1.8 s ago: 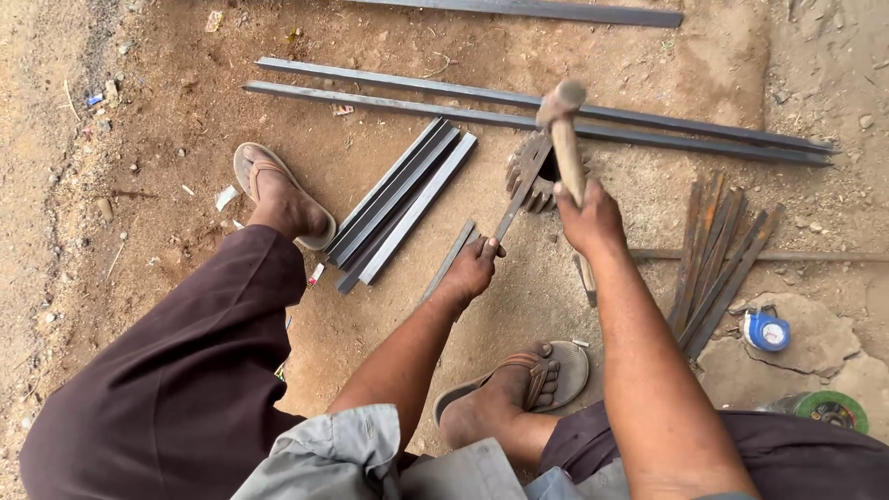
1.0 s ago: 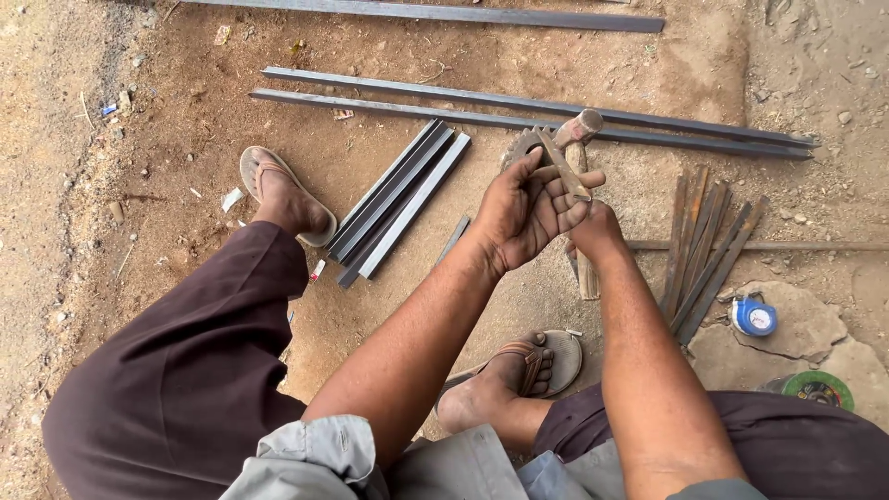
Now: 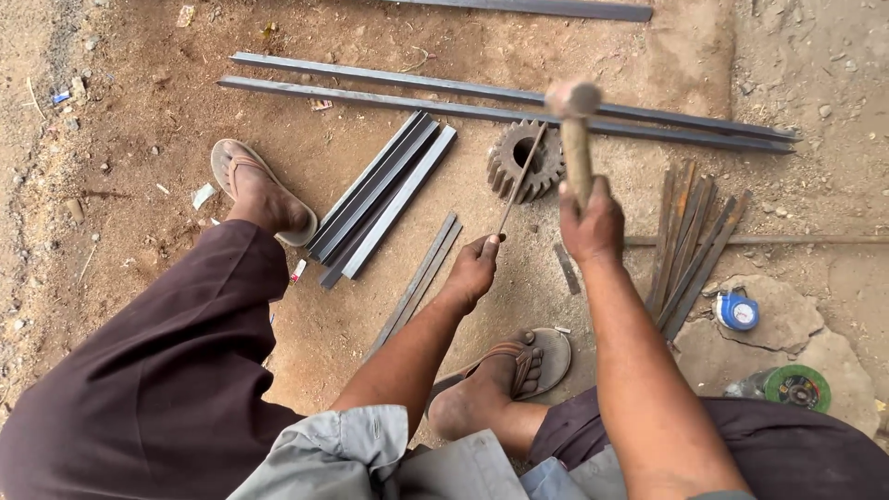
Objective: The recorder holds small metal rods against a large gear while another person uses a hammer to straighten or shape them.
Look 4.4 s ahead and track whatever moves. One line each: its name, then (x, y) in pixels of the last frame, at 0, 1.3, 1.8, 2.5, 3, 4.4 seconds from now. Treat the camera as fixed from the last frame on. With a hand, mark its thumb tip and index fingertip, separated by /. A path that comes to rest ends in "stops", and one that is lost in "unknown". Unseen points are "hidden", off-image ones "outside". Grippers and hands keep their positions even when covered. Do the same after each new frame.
wooden-handled hammer: (576, 160) (589, 201) (589, 201) (580, 177) (581, 167) (570, 239)
flat dark metal strip: (518, 187) (570, 164) (561, 161) (513, 208) (512, 191) (602, 223)
left hand: (498, 241)/(502, 242) (547, 153)/(592, 166) (556, 180)/(573, 169) (507, 233)/(504, 230) (502, 236)/(498, 237) (581, 297)/(570, 272)
right hand: (568, 190)/(584, 190) (571, 207)/(573, 220) (572, 203)/(574, 221) (566, 204)/(581, 210) (571, 208)/(588, 206) (591, 222)/(588, 218)

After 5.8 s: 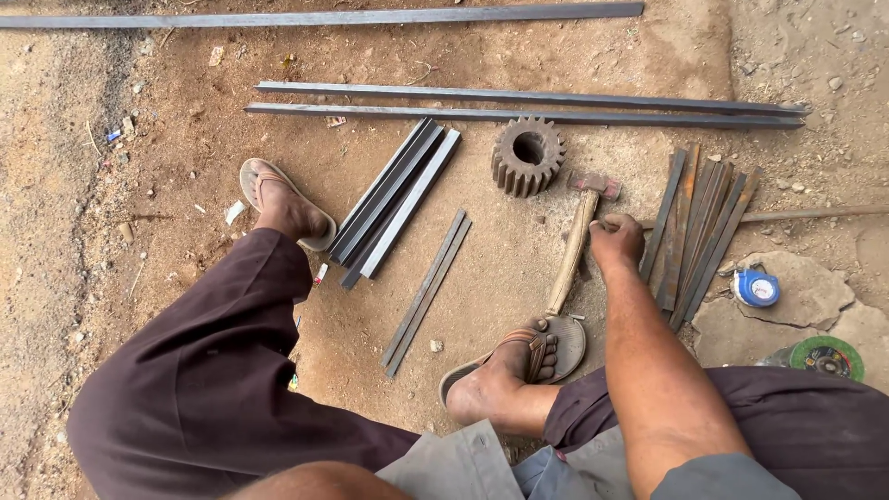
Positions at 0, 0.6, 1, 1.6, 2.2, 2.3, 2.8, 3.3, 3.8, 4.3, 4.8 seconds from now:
wooden-handled hammer: (578, 239) (576, 238) (579, 240) (586, 236) (583, 291) (585, 286) (579, 292) (639, 195) (599, 160) (606, 147) (576, 180)
flat grey metal strip: (422, 286) (422, 286) (425, 284) (430, 281) (534, 213) (550, 194) (568, 160) (539, 197) (541, 184) (532, 187) (527, 176)
left hand: (489, 347)/(469, 329) (482, 267)/(468, 258) (406, 315)/(407, 302) (421, 303)/(415, 291) (533, 225)/(537, 215) (544, 221)/(546, 203) (558, 174)/(569, 166) (524, 222)/(539, 234) (522, 231)/(534, 246) (517, 240)/(522, 248) (507, 226)/(506, 225)
right hand: (592, 229)/(604, 223) (571, 233)/(590, 228) (558, 254)/(597, 237) (569, 243)/(567, 244) (566, 286)/(569, 294) (563, 287)/(566, 294) (558, 290)/(562, 296) (609, 219)/(643, 166) (580, 195)/(621, 136) (595, 184)/(633, 118) (580, 200)/(615, 145)

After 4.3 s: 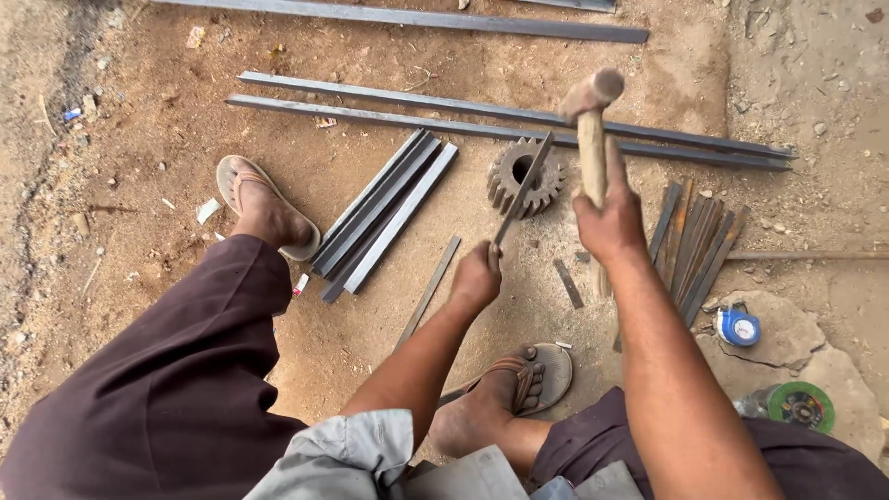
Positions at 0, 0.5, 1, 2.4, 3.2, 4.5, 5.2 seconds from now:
wooden-handled hammer: (593, 167) (561, 198) (585, 171) (575, 266) (592, 168) (580, 253) (573, 254)
flat grey metal strip: (517, 203) (512, 193) (511, 209) (557, 175) (508, 221) (539, 218) (543, 202)
left hand: (498, 250)/(502, 259) (488, 236)/(488, 235) (480, 264)/(476, 267) (554, 189)/(563, 189) (488, 291)/(487, 286) (531, 256)/(517, 238) (541, 216)/(559, 221)
right hand: (579, 201)/(619, 136) (563, 215)/(601, 163) (572, 200)/(622, 155) (558, 276)/(595, 239) (570, 197)/(619, 146) (528, 209)/(529, 206) (549, 263)/(579, 247)

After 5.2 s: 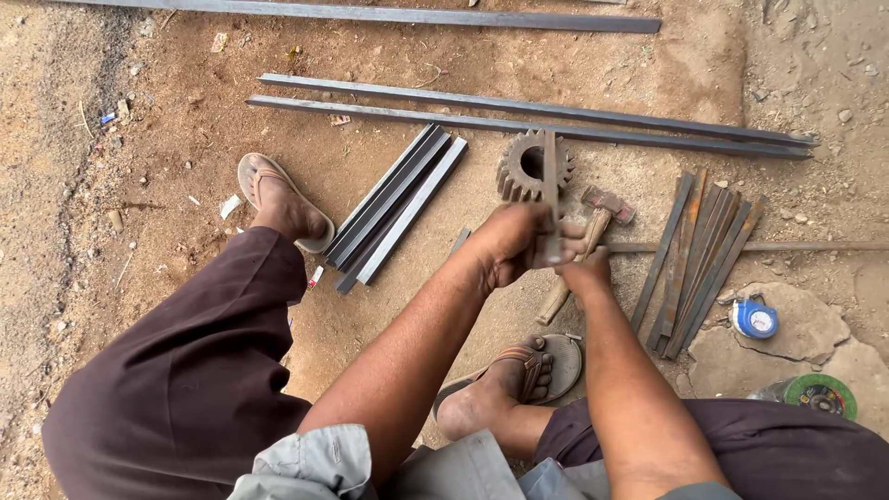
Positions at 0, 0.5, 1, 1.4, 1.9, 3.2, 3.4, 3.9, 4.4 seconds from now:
wooden-handled hammer: (585, 250) (663, 132) (600, 166) (595, 169) (600, 223) (612, 207) (600, 169) (607, 153) (602, 217)
flat grey metal strip: (550, 194) (535, 174) (535, 182) (524, 199) (525, 221) (529, 216) (517, 208) (524, 209) (532, 226)
left hand: (549, 208)/(566, 213) (495, 239)/(496, 225) (500, 239)/(500, 232) (486, 266)/(486, 258) (518, 275)/(515, 273) (521, 247)/(520, 243) (502, 250)/(497, 241) (503, 263)/(500, 256) (528, 254)/(531, 262)
right hand: (560, 259)/(592, 243) (623, 185)/(667, 128) (593, 217)/(630, 163) (594, 208)/(628, 158) (582, 249)/(619, 210) (594, 225)/(605, 211) (586, 194)/(594, 191) (588, 177)/(596, 182) (592, 215)/(593, 226)

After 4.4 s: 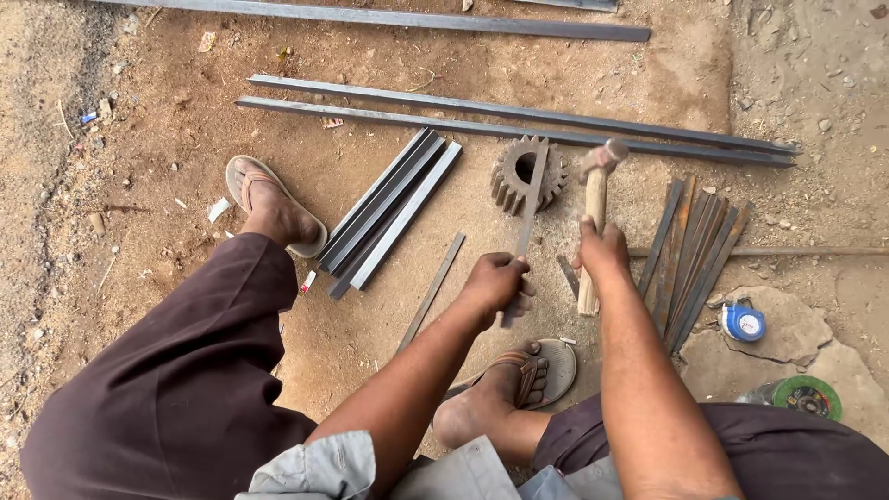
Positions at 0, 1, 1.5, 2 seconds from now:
wooden-handled hammer: (594, 219) (588, 237) (672, 126) (593, 184)
flat grey metal strip: (525, 229) (549, 200) (541, 153) (523, 168)
left hand: (521, 257)/(525, 264) (541, 207)/(561, 215) (497, 229)/(506, 193) (487, 248)/(493, 212)
right hand: (584, 217)/(585, 228) (572, 238)/(579, 250) (626, 170)/(630, 175) (581, 216)/(596, 222)

